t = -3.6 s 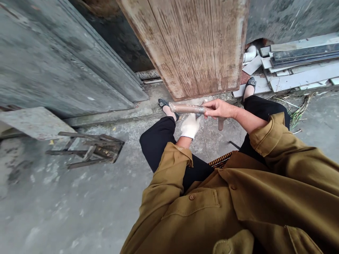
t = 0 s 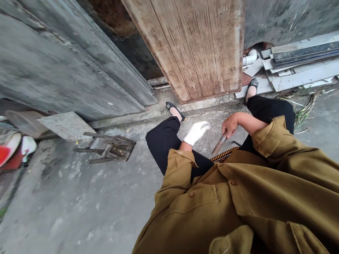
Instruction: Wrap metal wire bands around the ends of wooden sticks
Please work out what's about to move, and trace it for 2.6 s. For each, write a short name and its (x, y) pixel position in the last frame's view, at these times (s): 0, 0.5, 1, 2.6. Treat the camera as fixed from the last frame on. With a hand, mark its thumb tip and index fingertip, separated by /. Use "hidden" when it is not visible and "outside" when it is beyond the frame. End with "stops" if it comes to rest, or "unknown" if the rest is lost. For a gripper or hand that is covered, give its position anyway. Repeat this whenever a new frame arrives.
bent wooden stick: (222, 140) (220, 112) (209, 113) (212, 105)
thin metal wire: (223, 139) (218, 127) (212, 113) (214, 106)
right hand: (229, 137)/(228, 135) (224, 116)/(226, 114) (215, 117)/(218, 120) (216, 110)/(218, 113)

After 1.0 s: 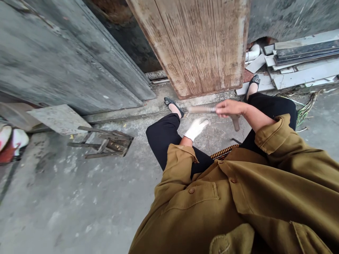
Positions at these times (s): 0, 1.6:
bent wooden stick: (210, 109) (213, 101)
thin metal wire: (212, 110) (215, 102)
right hand: (216, 114)/(219, 117) (217, 107)/(219, 110)

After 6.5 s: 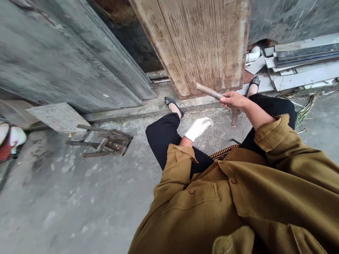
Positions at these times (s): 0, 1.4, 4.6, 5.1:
bent wooden stick: (216, 95) (216, 131) (217, 129) (221, 103)
thin metal wire: (218, 97) (219, 130) (220, 128) (218, 120)
right hand: (217, 101)/(219, 105) (225, 132)/(224, 131) (226, 131)/(224, 131) (223, 110)/(224, 109)

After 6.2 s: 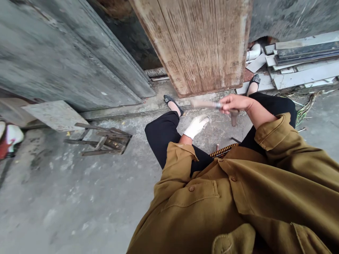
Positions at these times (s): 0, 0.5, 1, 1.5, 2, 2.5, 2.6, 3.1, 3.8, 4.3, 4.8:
bent wooden stick: (214, 105) (220, 109) (216, 93) (218, 131) (219, 113) (216, 90) (217, 92) (217, 130) (219, 136) (218, 98) (213, 106)
thin metal wire: (217, 106) (218, 100) (219, 95) (220, 130) (219, 112) (218, 92) (219, 95) (220, 128) (221, 134) (220, 99) (216, 107)
right hand: (223, 112)/(222, 113) (224, 113)/(225, 113) (218, 102)/(220, 104) (227, 131)/(225, 130) (225, 116)/(225, 115) (219, 101)/(220, 103) (220, 99)/(221, 100) (227, 128)/(225, 128) (229, 136)/(227, 135) (222, 103)/(223, 103) (223, 120)/(222, 121)

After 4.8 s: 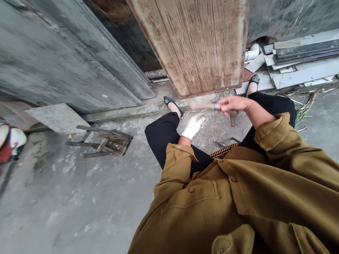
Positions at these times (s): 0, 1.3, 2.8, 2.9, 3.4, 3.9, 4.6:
bent wooden stick: (212, 107) (222, 129) (217, 104) (215, 107) (212, 105) (219, 121) (218, 110)
thin metal wire: (215, 107) (223, 128) (217, 104) (217, 107) (215, 106) (220, 120) (219, 110)
left hand: (208, 118)/(208, 121) (211, 124)/(211, 125) (213, 125)/(213, 128) (212, 125)/(212, 128) (209, 118)/(209, 122) (210, 123)/(209, 125) (213, 125)/(212, 129)
right hand: (223, 120)/(221, 121) (228, 130)/(227, 128) (220, 108)/(222, 107) (220, 110)/(221, 108) (221, 112)/(220, 113) (225, 123)/(225, 121) (223, 113)/(223, 112)

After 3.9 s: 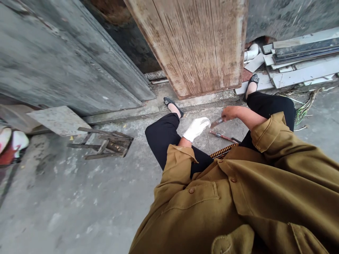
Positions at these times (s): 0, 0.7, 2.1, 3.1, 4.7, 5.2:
bent wooden stick: (219, 121) (218, 110) (212, 96) (212, 94) (216, 128) (219, 126)
thin metal wire: (220, 120) (219, 110) (215, 98) (215, 95) (219, 126) (220, 126)
left hand: (210, 123)/(209, 125) (213, 125)/(212, 129) (208, 120)/(209, 124) (207, 120)/(208, 123) (204, 117)/(204, 119) (209, 123)/(210, 125)
right hand: (225, 123)/(225, 121) (223, 113)/(223, 112) (220, 106)/(220, 107) (218, 101)/(215, 102) (226, 128)/(220, 128) (225, 126)/(224, 124)

